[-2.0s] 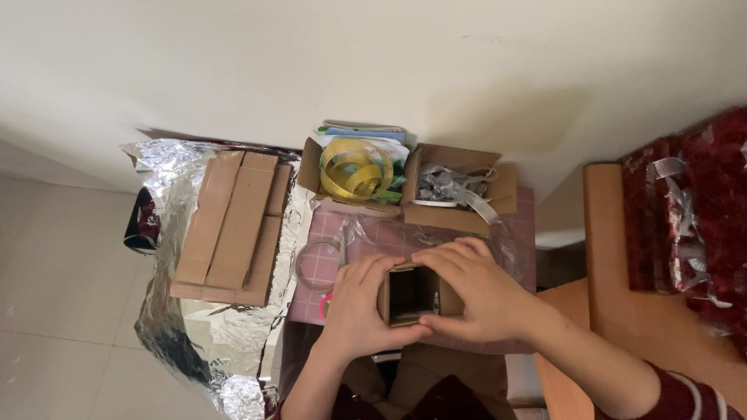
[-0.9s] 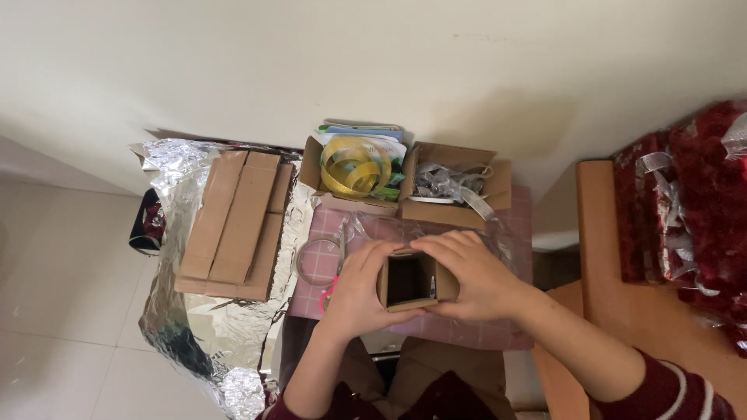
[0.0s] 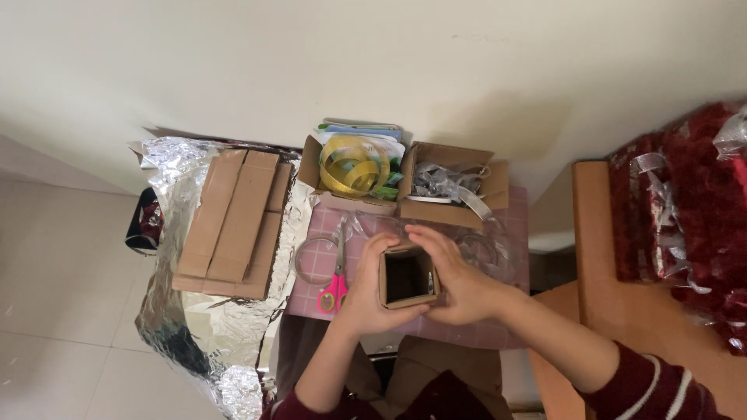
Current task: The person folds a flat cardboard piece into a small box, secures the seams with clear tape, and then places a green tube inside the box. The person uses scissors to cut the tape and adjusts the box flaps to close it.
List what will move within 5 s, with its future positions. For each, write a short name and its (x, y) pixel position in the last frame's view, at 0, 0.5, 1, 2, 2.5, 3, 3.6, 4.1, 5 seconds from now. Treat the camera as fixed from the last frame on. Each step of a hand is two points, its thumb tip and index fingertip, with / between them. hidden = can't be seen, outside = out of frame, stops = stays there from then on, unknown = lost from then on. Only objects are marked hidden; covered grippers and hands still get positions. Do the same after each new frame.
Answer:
small open cardboard box: (409, 278) (404, 272) (406, 261) stops
green hand cream tube: (389, 187) (389, 187) (389, 187) (385, 178) (416, 190) (448, 280) (454, 296) (437, 279) (437, 287)
left hand: (427, 311)/(399, 244) (405, 327)/(373, 225) (341, 205)/(371, 189) (370, 158)/(374, 140) (403, 207)/(403, 178) (442, 303)/(427, 257) (456, 324)/(437, 273) (449, 317)/(419, 265) (447, 317)/(410, 299)
right hand: (421, 312)/(407, 239) (437, 330)/(408, 239) (441, 213)/(423, 207) (401, 170)/(396, 170) (444, 172)/(434, 163) (487, 287)/(478, 250) (473, 308)/(468, 267) (448, 283)/(444, 264) (433, 296)/(438, 285)

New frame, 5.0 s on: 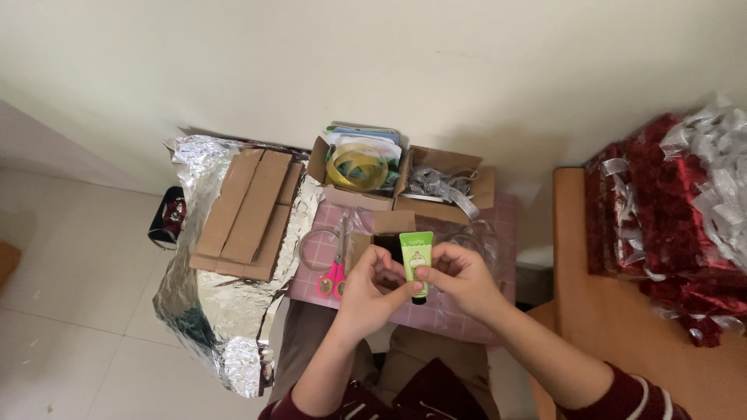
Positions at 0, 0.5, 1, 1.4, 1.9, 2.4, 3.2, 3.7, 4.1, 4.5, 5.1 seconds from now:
green hand cream tube: (417, 265) (420, 257) (417, 260) (417, 260) (416, 262) (416, 262) (418, 258) (417, 258) (419, 261) (423, 268) (445, 320)
left hand: (422, 289)/(391, 272) (427, 290)/(404, 236) (427, 304)/(395, 222) (426, 304)/(399, 227) (426, 309)/(398, 227) (426, 311)/(401, 228) (427, 310)/(402, 226) (425, 310)/(404, 227) (426, 312)/(404, 229) (429, 317)/(404, 236) (441, 375)/(420, 300)
right hand: (411, 271)/(417, 262) (428, 277)/(423, 252) (430, 280)/(432, 237) (429, 281)/(434, 234) (428, 282)/(431, 233) (429, 283)/(431, 234) (432, 286)/(433, 232) (432, 290)/(434, 232) (432, 293)/(437, 235) (434, 295)/(441, 243) (454, 342)/(461, 285)

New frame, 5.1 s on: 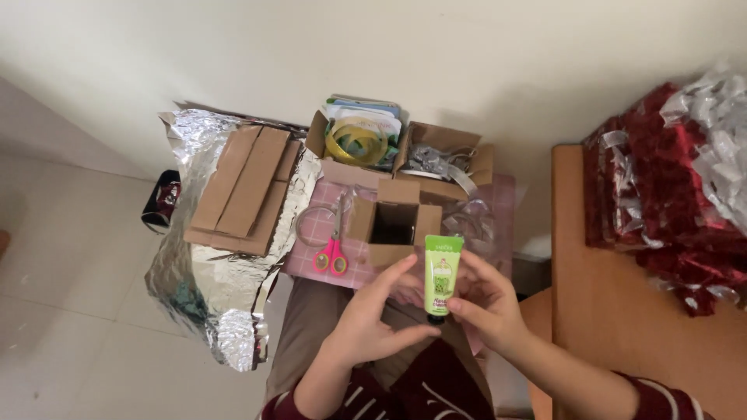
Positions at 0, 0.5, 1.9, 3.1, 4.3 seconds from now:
green hand cream tube: (440, 276) (434, 312) (434, 316) (444, 315) (433, 316)
left hand: (435, 333)/(415, 257) (430, 367)/(419, 266) (430, 372)/(421, 271) (439, 367)/(437, 283) (426, 358)/(425, 280)
right hand: (448, 304)/(456, 249) (444, 338)/(448, 288) (449, 332)/(421, 295) (424, 347)/(427, 308) (426, 370)/(448, 269)

